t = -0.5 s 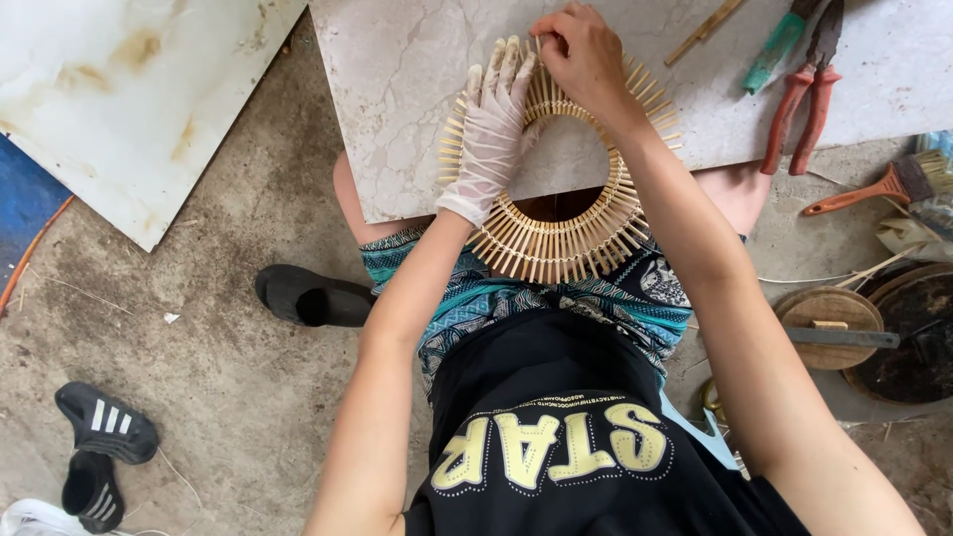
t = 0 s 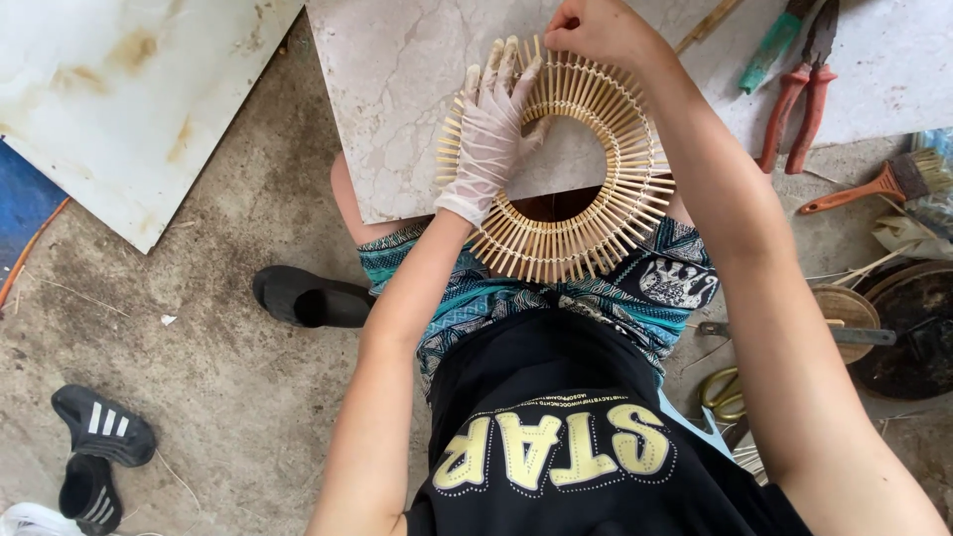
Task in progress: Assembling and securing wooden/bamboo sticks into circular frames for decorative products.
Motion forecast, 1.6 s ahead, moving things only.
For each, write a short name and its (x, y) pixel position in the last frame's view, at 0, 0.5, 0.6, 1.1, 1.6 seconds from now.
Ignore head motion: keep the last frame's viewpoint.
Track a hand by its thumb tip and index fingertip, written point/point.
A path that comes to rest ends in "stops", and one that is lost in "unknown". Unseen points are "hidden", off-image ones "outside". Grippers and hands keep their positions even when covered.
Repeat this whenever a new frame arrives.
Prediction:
right hand: (547, 40)/(552, 34) (562, 41)/(563, 34) (563, 39)/(563, 33) (576, 42)/(575, 30) (569, 47)/(560, 38)

